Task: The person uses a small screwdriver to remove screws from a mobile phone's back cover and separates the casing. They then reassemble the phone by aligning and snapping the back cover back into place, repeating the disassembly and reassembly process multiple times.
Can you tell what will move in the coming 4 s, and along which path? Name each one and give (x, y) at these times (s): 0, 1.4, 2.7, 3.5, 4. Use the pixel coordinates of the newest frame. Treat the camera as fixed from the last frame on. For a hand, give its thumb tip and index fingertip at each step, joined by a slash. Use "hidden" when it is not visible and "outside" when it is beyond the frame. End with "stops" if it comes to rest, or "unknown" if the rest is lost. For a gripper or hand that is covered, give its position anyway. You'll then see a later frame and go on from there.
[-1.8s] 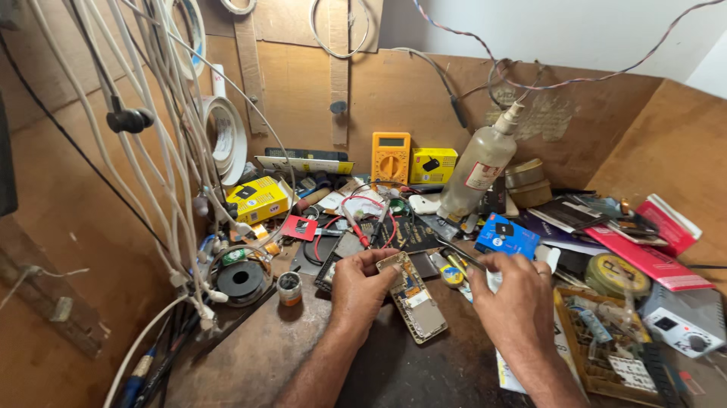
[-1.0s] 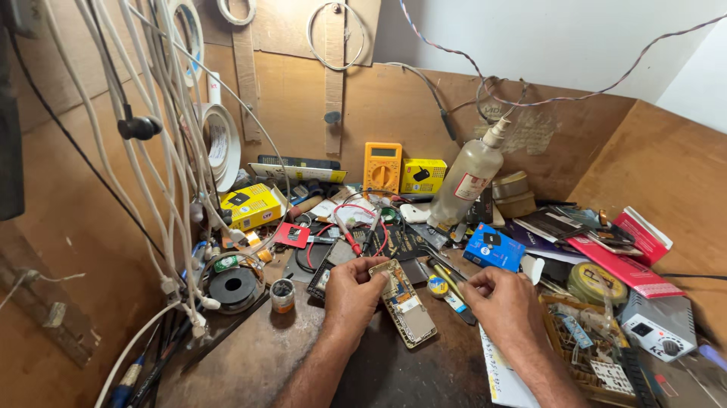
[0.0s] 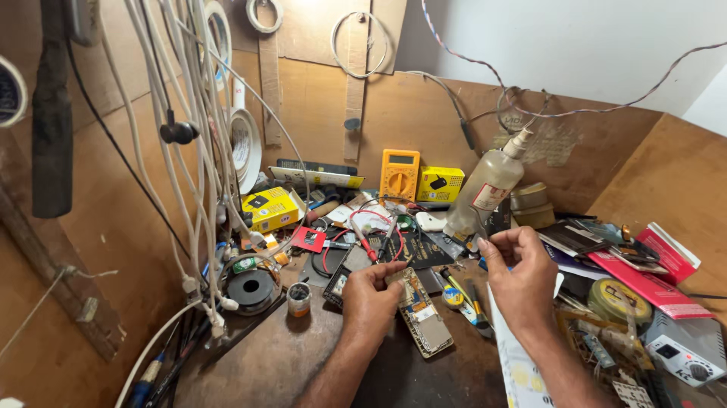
thin metal tweezers: (485, 236) (446, 289) (444, 300) stops
right hand: (483, 243)/(495, 244) (439, 292)/(444, 274) (435, 302)/(437, 288) (431, 303)/(432, 290) (434, 300)/(437, 287)

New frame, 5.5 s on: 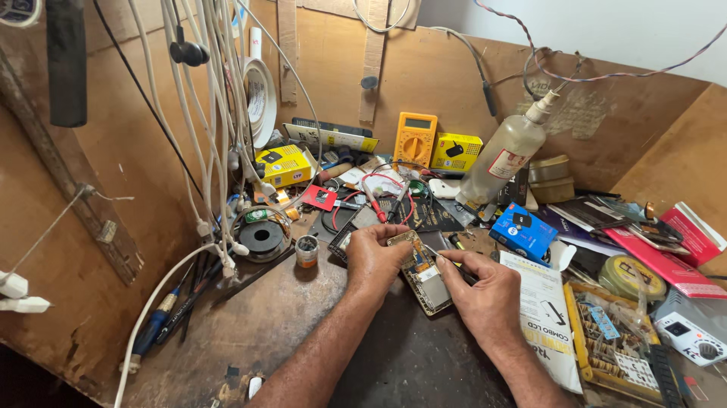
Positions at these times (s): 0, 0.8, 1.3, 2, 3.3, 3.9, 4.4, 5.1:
right hand: (441, 263)/(442, 251) (439, 262)/(439, 253) (438, 263)/(436, 255) stops

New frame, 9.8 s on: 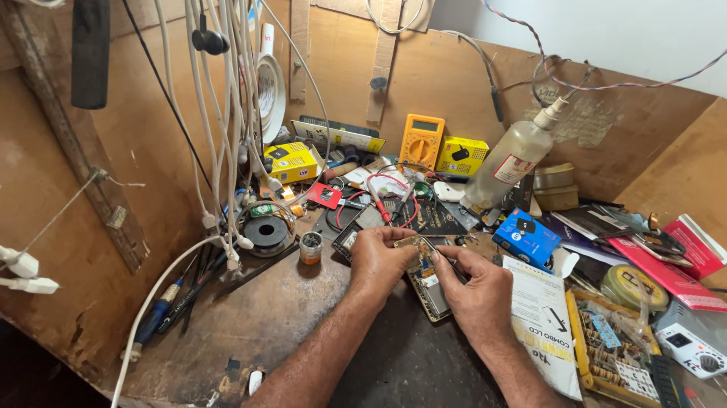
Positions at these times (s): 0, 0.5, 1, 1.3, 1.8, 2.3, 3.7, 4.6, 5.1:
thin metal tweezers: (446, 260) (445, 261) (441, 261) (443, 261) (459, 251) (459, 260) hidden hidden hidden
right hand: (436, 259)/(438, 248) (436, 261)/(437, 252) (435, 261)/(433, 255) (435, 262)/(435, 258) (456, 251)/(458, 244) (460, 263)/(472, 255) (439, 269)/(439, 235) (453, 266)/(451, 245) (454, 264)/(454, 245)

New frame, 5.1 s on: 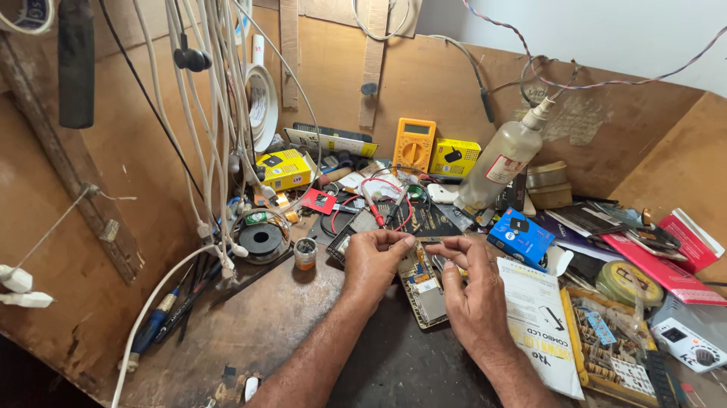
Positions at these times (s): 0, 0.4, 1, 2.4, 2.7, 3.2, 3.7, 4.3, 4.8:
phone circuit board with screen: (424, 284) (423, 286) (421, 281) (413, 264) (412, 252) (419, 280) (425, 275) (422, 278) (426, 285)
black phone front cover with keypad: (352, 237) (352, 237) (352, 237) (352, 237) (352, 237) (352, 237) (352, 237) (357, 230) (366, 210)
left hand: (411, 241)/(409, 241) (411, 243)/(407, 243) (412, 238)/(410, 236) (410, 234)/(407, 239) (394, 219)/(407, 238) (402, 228)/(409, 238) (407, 222)/(412, 220) (362, 234)/(337, 224) (366, 205)/(362, 197)
right hand: (450, 263)/(449, 244) (450, 264)/(450, 244) (448, 260)/(452, 245) (429, 272)/(432, 257) (409, 257)/(413, 241) (440, 250)/(444, 245) (428, 264)/(433, 241) (428, 266)/(435, 252) (447, 247)/(456, 233)

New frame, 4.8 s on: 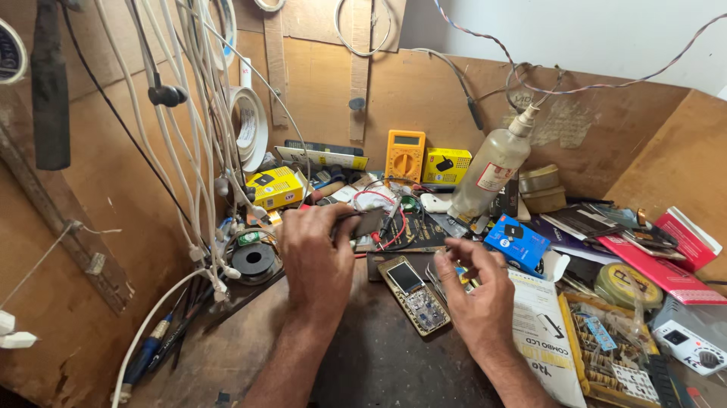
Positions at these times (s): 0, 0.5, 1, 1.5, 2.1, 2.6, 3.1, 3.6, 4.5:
gold phone back casing: (413, 297) (413, 297) (418, 299) (414, 290) (409, 293) (410, 292) (416, 288) (418, 282) (416, 276)
black phone front cover with keypad: (357, 226) (420, 268) (452, 241) (428, 267) (413, 287) (416, 287) (421, 281) (422, 277) (419, 273)
left hand: (356, 222)/(352, 214) (416, 260)/(414, 248) (426, 322)/(401, 237) (422, 310)/(390, 257) (359, 253)/(373, 236) (375, 251)/(380, 249) (385, 248)/(388, 239) (403, 263)/(407, 243) (406, 268)/(403, 237)
right hand: (439, 258)/(447, 243) (426, 282)/(428, 273) (482, 246)/(453, 242) (431, 274)/(431, 255) (414, 302)/(419, 276) (411, 306)/(417, 277) (416, 304)/(425, 272) (415, 303)/(437, 266) (413, 297)/(436, 263)

